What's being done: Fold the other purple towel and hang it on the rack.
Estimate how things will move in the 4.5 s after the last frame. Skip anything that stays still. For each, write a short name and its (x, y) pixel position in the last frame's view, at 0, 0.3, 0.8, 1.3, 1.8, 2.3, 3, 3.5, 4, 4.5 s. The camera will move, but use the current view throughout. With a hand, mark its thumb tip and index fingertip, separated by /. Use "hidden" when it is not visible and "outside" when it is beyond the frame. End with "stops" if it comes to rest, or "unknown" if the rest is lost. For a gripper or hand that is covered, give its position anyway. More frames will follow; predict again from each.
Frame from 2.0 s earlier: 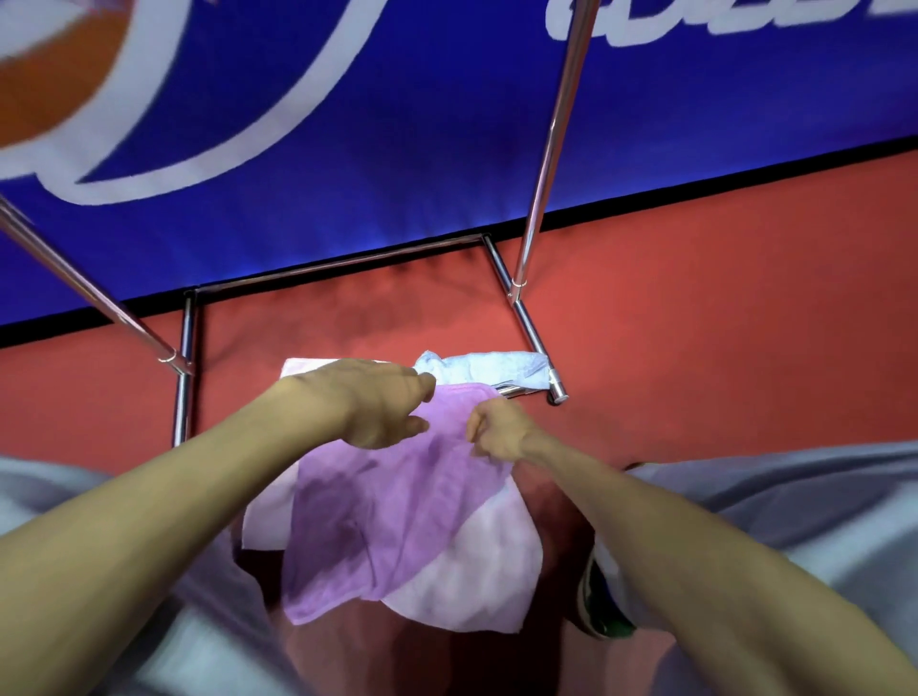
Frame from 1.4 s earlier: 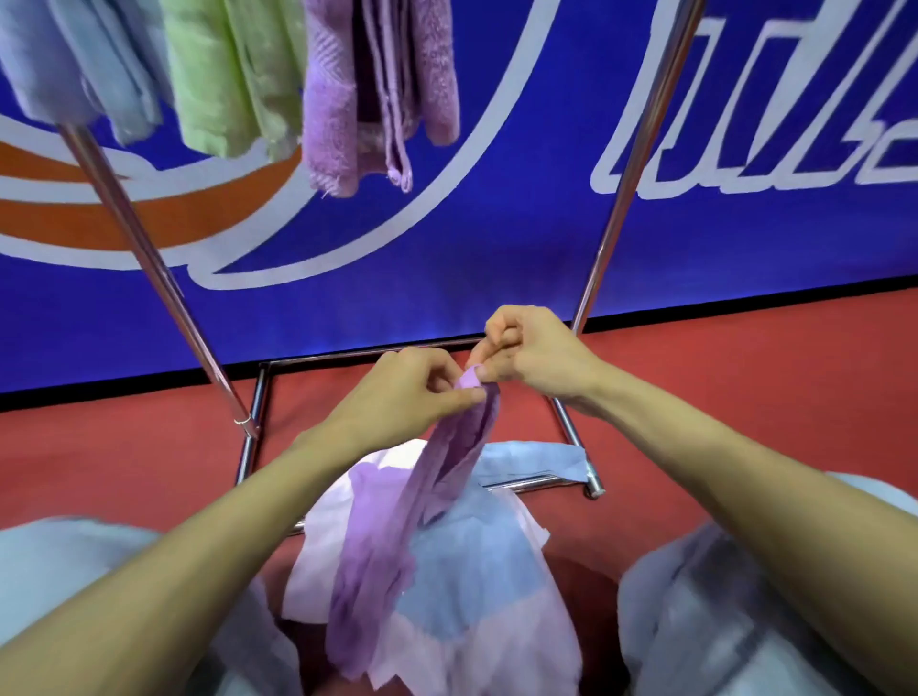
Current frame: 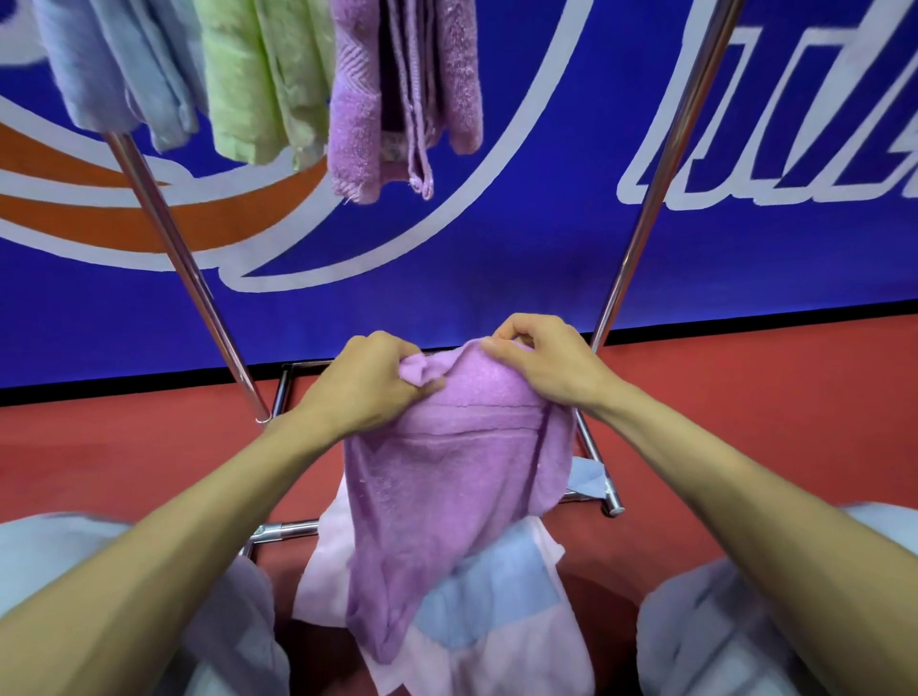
purple towel: (438, 474) (437, 453) (439, 483) (435, 489) (438, 499) (433, 502) (435, 495) (438, 489) (448, 435) (492, 357)
left hand: (443, 377)/(400, 387) (404, 301)/(401, 327) (407, 347)/(410, 353) (442, 341)/(440, 355) (466, 365)/(470, 368) (445, 350)/(489, 352) (486, 394)/(454, 368) (457, 344)/(448, 368) (450, 247)/(433, 267) outside
right hand: (480, 343)/(492, 352) (506, 403)/(510, 380) (515, 368)/(546, 395) (493, 363)/(489, 356) (478, 353)/(474, 349) (463, 367)/(467, 343) (502, 325)/(485, 326) (521, 314)/(503, 319) (558, 207)/(533, 208) outside

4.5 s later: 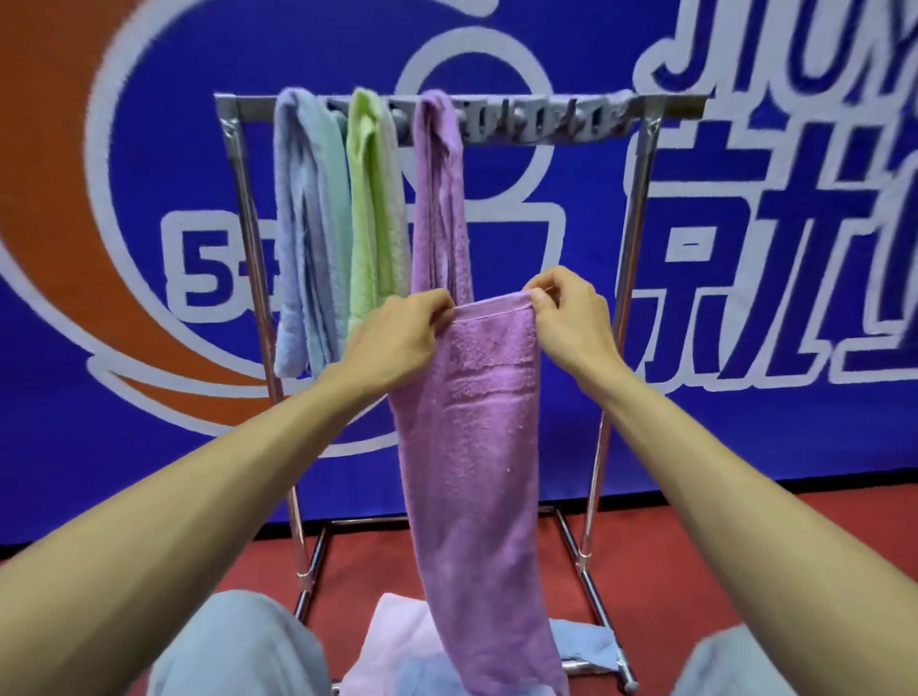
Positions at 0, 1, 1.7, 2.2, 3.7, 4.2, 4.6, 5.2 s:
purple towel: (476, 502) (474, 608) (472, 629) (474, 627) (501, 497) (494, 453) (496, 452) (542, 445)
left hand: (448, 307)/(446, 320) (443, 463)/(443, 473) (439, 482)/(450, 483) (438, 496)/(463, 500) (511, 277)/(506, 292) (510, 174)/(499, 197) (452, 149)/(451, 160) (461, 372)/(476, 388)
right hand: (541, 291)/(523, 294) (501, 461)/(492, 464) (476, 500)/(471, 501) (463, 519)/(466, 499) (533, 324)/(502, 349) (524, 329)/(474, 364) (501, 378)/(493, 436) (546, 295)/(513, 341)

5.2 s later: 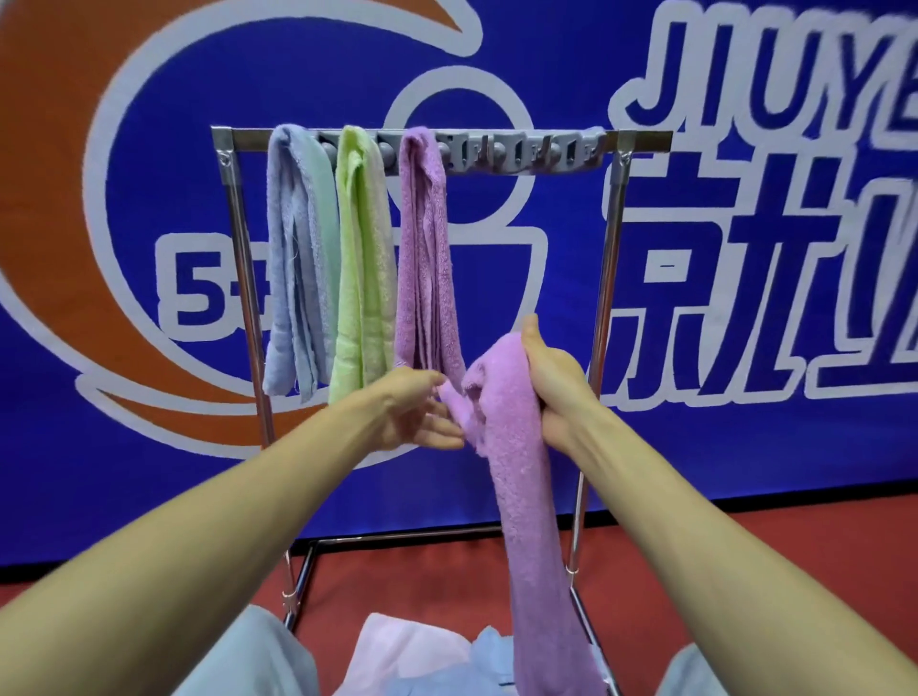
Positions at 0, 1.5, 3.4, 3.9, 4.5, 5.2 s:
purple towel: (519, 459) (490, 424) (497, 291) (479, 301) (483, 364) (483, 364)
left hand: (442, 389)/(457, 405) (507, 295)/(506, 265) (478, 179)/(482, 179) (480, 198)/(467, 197) (438, 280)/(450, 271) (443, 564)/(447, 553)
right hand: (522, 316)/(492, 359) (508, 284)/(479, 315) (489, 173)/(492, 199) (491, 196)/(503, 210) (527, 256)/(519, 259) (488, 532)/(483, 537)

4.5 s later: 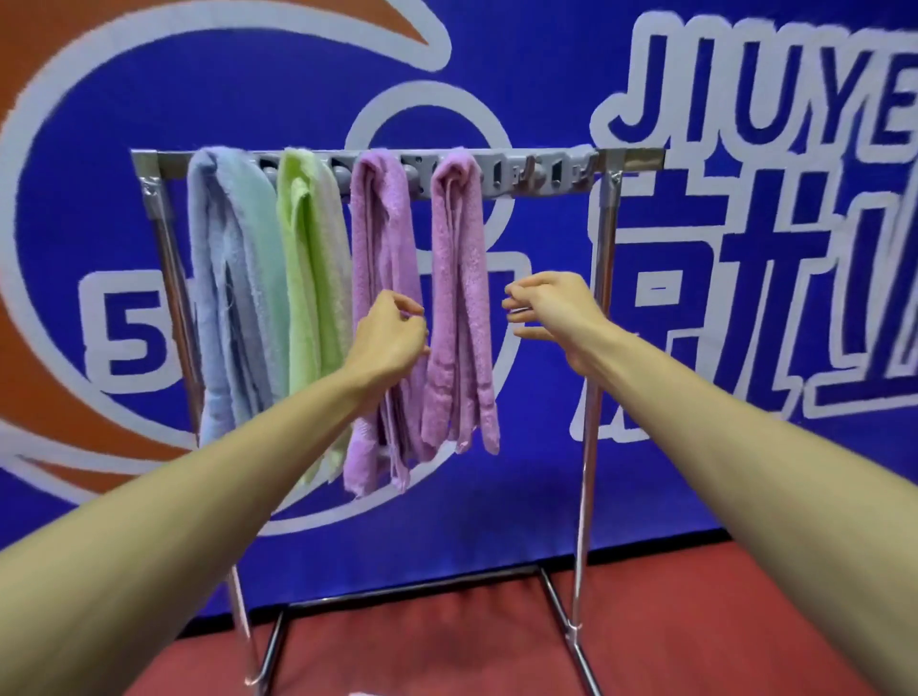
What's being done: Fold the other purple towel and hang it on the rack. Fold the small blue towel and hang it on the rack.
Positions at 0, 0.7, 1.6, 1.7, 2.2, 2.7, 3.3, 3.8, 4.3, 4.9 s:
small blue towel: hidden outside outside outside outside outside outside (438, 690) (444, 675) (456, 694)
left hand: (410, 323)/(423, 313) (429, 673)/(434, 656) outside outside outside (459, 693)/(443, 661) (474, 658)/(464, 647) (406, 574)/(408, 583) (368, 581)/(365, 592) (456, 644)/(454, 650)
right hand: (515, 290)/(505, 294) (482, 616)/(477, 624) outside outside outside (471, 665)/(481, 635) (470, 649)/(489, 611) (488, 690)/(495, 673) (513, 624)/(520, 639) (471, 630)/(459, 633)

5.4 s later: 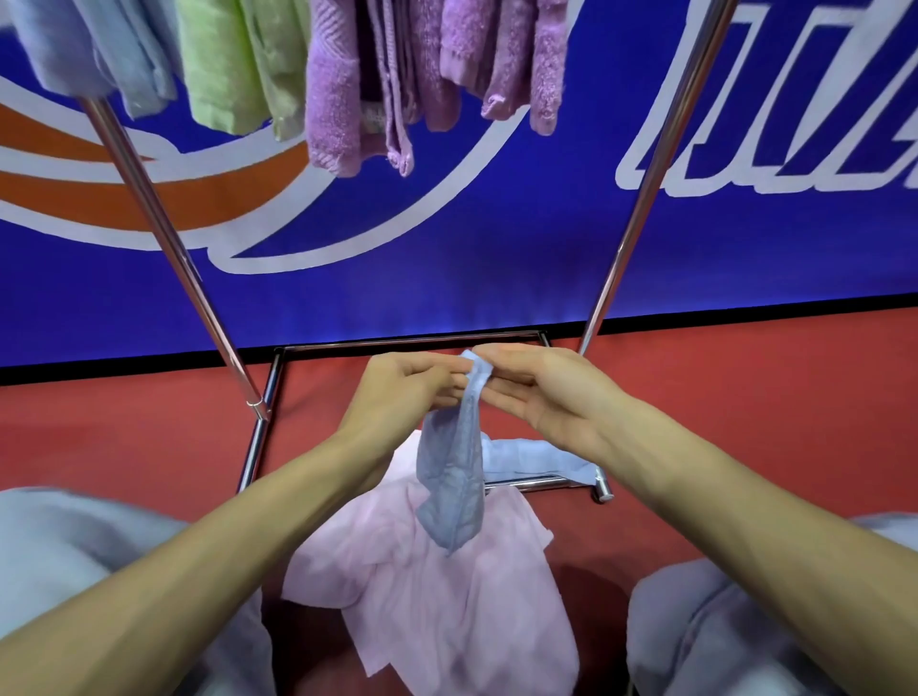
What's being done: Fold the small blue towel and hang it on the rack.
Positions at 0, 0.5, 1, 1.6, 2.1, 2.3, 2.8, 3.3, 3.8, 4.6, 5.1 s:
small blue towel: (455, 452) (478, 427) (474, 428) (455, 411) (460, 426) (467, 423) (469, 429) (470, 423) (484, 410) (496, 383) (501, 288)
left hand: (443, 384)/(474, 370) (429, 393)/(449, 351) (449, 370)/(425, 383) (437, 331)/(418, 359) (434, 347)/(457, 350) (431, 346)/(456, 339) (436, 372)/(454, 350) (440, 371)/(473, 377) (471, 348)/(457, 350) (495, 370)/(490, 383) (551, 233)/(494, 243)
right hand: (478, 355)/(463, 355) (497, 365)/(481, 347) (527, 343)/(498, 339) (516, 338)/(501, 339) (523, 340)/(507, 341) (514, 346)/(501, 345) (476, 364)/(462, 354) (460, 379)/(460, 362) (498, 323)/(486, 318) (523, 283)/(525, 275) (576, 209)/(567, 202)

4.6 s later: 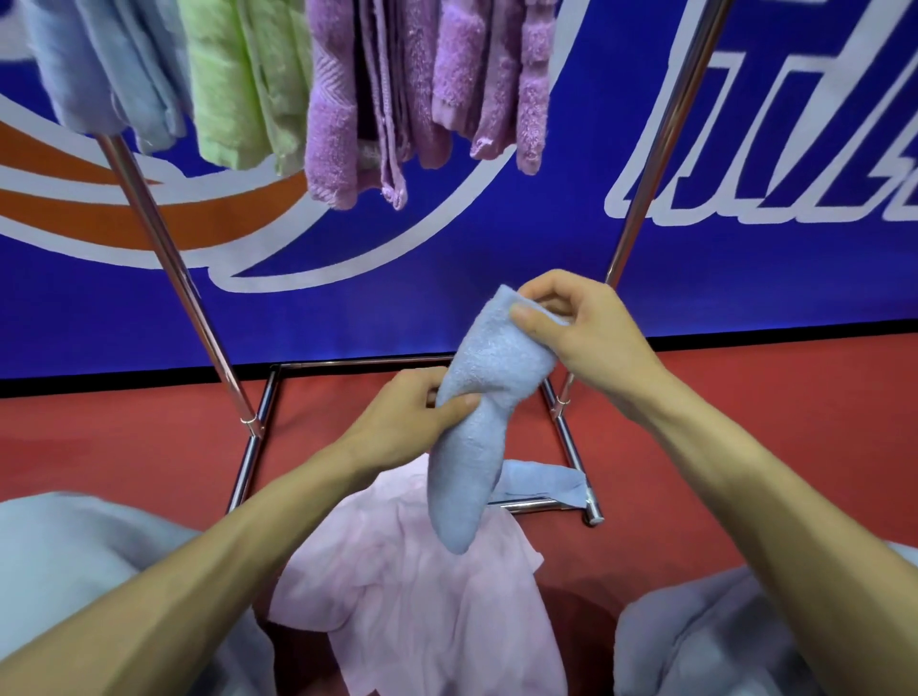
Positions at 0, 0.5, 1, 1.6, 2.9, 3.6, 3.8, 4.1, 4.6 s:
small blue towel: (480, 409) (478, 326) outside outside hidden outside outside outside outside
left hand: (481, 396)/(477, 407) (530, 272)/(477, 280) outside outside unknown
right hand: (508, 314)/(510, 307) (550, 253)/(543, 245) outside outside unknown

